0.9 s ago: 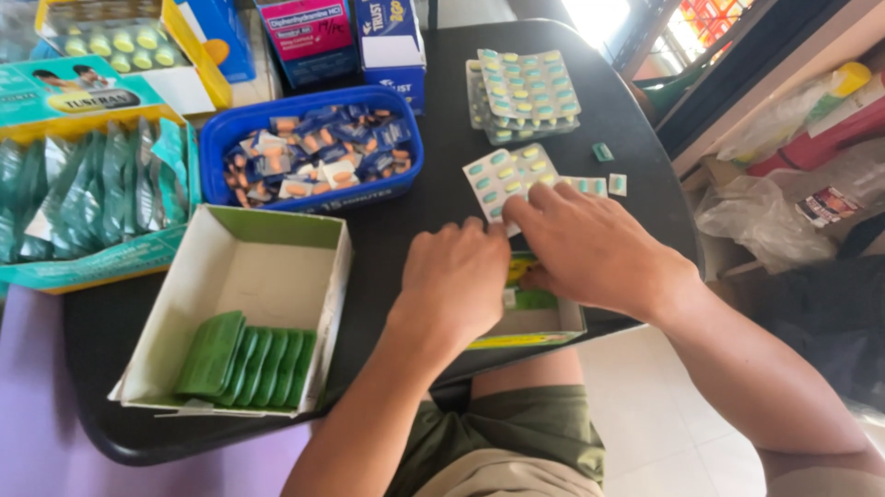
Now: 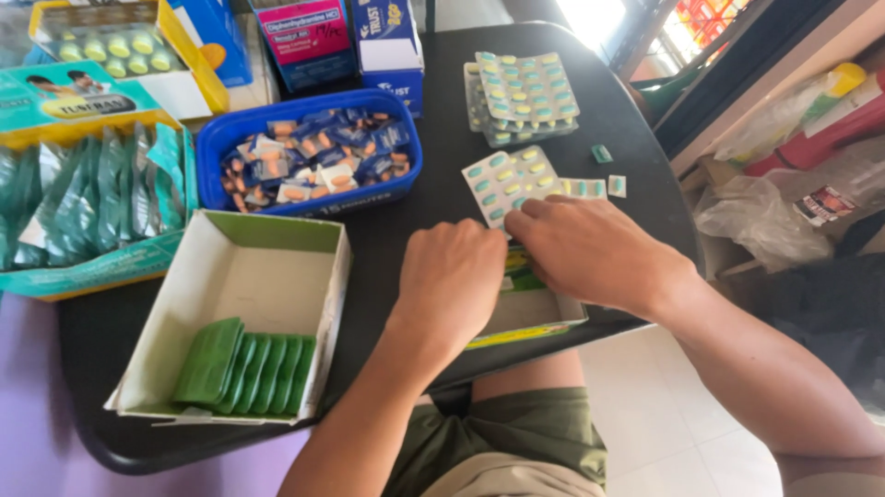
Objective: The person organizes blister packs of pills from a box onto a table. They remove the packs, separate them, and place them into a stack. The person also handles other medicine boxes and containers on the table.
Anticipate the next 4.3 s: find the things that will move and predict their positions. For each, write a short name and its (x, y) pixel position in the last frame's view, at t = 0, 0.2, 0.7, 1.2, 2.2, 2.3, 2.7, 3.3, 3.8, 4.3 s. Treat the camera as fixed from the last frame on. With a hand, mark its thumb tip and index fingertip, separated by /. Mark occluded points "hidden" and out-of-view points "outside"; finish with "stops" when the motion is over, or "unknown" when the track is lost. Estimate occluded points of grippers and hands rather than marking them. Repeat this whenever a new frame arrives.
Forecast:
small green and yellow medicine box: (527, 301) (522, 301) (512, 302) (508, 304) (516, 272) stops
blister pack of blue and yellow pills: (512, 184) (512, 184) (512, 184) (512, 184) (496, 177) (493, 151) (485, 81) (508, 96) (523, 109) (515, 115)
stack of pill blister packs: (521, 102) (521, 102) (521, 102) (521, 102) (521, 102) (521, 102) (529, 106) (538, 113) (528, 139) (526, 138)
blister pack of blue and yellow pills: hidden hidden hidden hidden hidden hidden hidden hidden (560, 75) (578, 181)
blister pack of blue and yellow pills: hidden hidden hidden hidden hidden hidden hidden hidden (601, 120) (650, 167)
left hand: (484, 260)/(480, 264) (476, 263)/(479, 267) (465, 265)/(471, 259) (472, 268)/(472, 260) (497, 218)/(490, 218) (493, 179)/(492, 174) (498, 122)/(486, 110) (503, 106)/(511, 71) (513, 83)/(503, 71) (495, 125)/(460, 79)
right hand: (536, 251)/(527, 234) (536, 272)/(525, 230) (534, 284)/(527, 277) (526, 295)/(542, 301) (554, 44)/(564, 34) (537, 67)/(556, 21) (519, 108)/(538, 58) (513, 102)/(525, 49) (581, 43)/(590, 64) (578, 148)/(596, 152)

